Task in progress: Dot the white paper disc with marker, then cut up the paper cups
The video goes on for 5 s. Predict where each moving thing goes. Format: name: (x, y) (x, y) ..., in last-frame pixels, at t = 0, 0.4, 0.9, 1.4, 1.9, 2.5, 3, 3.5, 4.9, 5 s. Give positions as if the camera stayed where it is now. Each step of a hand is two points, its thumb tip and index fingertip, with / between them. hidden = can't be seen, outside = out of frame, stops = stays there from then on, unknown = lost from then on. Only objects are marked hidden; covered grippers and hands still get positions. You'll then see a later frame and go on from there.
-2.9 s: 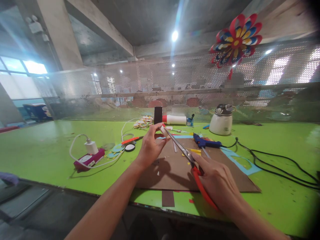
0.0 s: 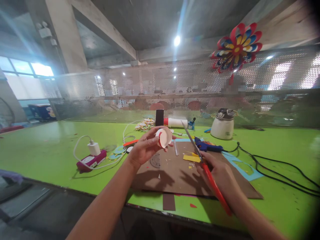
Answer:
scissors with red and yellow handles: (202, 162) (196, 164) (192, 169) (190, 172) (190, 172) (199, 174) (197, 175) stops
trimmed paper cup bottom: (163, 137) (161, 136) (156, 133) (155, 130) (156, 130) (154, 134) (169, 149) (175, 155) (148, 127) (148, 127)
left hand: (158, 139)/(167, 129) (154, 130)/(166, 131) (150, 126)/(162, 128) (148, 125)/(161, 127) (148, 126)/(159, 125) (150, 128)/(160, 126) (168, 136)/(179, 148) (173, 142)/(184, 156) (140, 124)/(151, 123) (140, 124)/(151, 123)
right hand: (199, 164)/(194, 155) (195, 166)/(191, 161) (197, 174)/(189, 163) (195, 175)/(187, 165) (194, 176)/(186, 164) (201, 182)/(193, 165) (180, 144)/(177, 138) (179, 146)/(178, 151) (182, 160)/(179, 165) (181, 161)/(180, 166)

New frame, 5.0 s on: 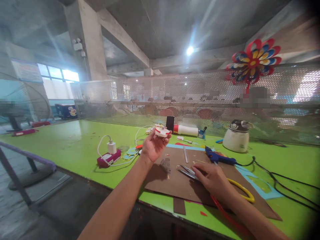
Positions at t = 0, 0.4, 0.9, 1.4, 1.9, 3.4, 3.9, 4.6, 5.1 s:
trimmed paper cup bottom: (162, 133) (162, 133) (174, 140) (176, 151) (166, 148) (159, 150) stops
left hand: (155, 129)/(165, 129) (157, 128)/(166, 127) (173, 141)/(174, 135) (178, 155)/(177, 148) (168, 151)/(166, 146) (152, 135)/(151, 129) unknown
right hand: (193, 168)/(191, 173) (195, 166)/(192, 170) (199, 163)/(196, 166) (198, 163)/(196, 169) (201, 163)/(199, 169) (211, 164)/(207, 166) (208, 164)/(206, 169) (212, 156)/(214, 168) (188, 137)/(190, 136)

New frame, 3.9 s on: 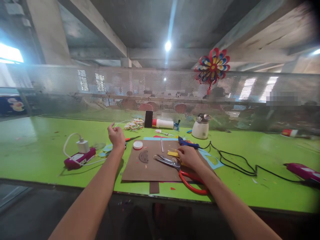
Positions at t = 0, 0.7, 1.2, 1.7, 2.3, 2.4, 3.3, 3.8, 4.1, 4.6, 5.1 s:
cut-off paper cup bottom: (158, 131) (158, 131) (158, 131) (158, 131) (157, 134) (158, 137) (158, 139) (162, 139) (164, 140) (163, 141) (160, 140)
right hand: (179, 151)/(177, 155) (182, 143)/(184, 153) (165, 130)/(167, 128) (155, 132)/(157, 130) (160, 137)/(162, 138) (162, 141)/(163, 141) (164, 149)/(162, 144) (162, 150)/(161, 146) (165, 149)/(164, 148) (166, 149)/(165, 152) (164, 148)/(163, 143)

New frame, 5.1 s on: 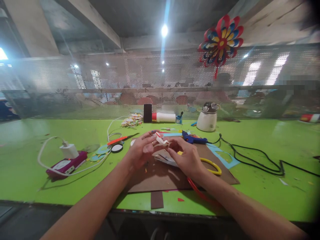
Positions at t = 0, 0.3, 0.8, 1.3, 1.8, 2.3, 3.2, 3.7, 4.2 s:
cut-off paper cup bottom: (161, 139) (161, 139) (163, 142) (165, 143) (166, 144) (165, 144) (166, 150) (134, 141) (112, 135)
left hand: (157, 136)/(159, 133) (155, 137)/(158, 127) (160, 141)/(156, 122) (163, 145)/(169, 136) (164, 152)/(172, 140) (163, 147)/(171, 141) (171, 155)/(171, 147) (127, 128)/(130, 126) (157, 141)/(157, 141)
right hand: (167, 149)/(165, 142) (169, 146)/(169, 138) (170, 143)/(168, 143) (169, 147)/(167, 141) (170, 143)/(169, 141) (173, 146)/(169, 142) (175, 142)/(172, 141) stops

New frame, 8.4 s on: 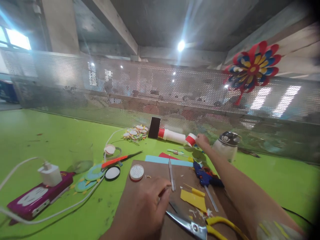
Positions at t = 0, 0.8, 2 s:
red and white paper cup: (191, 140) (182, 146) (162, 142)
left hand: (167, 191)/(171, 191) (161, 173)/(162, 164) (167, 187)/(172, 181)
right hand: (193, 138)/(196, 137) (188, 148)/(187, 150) unknown

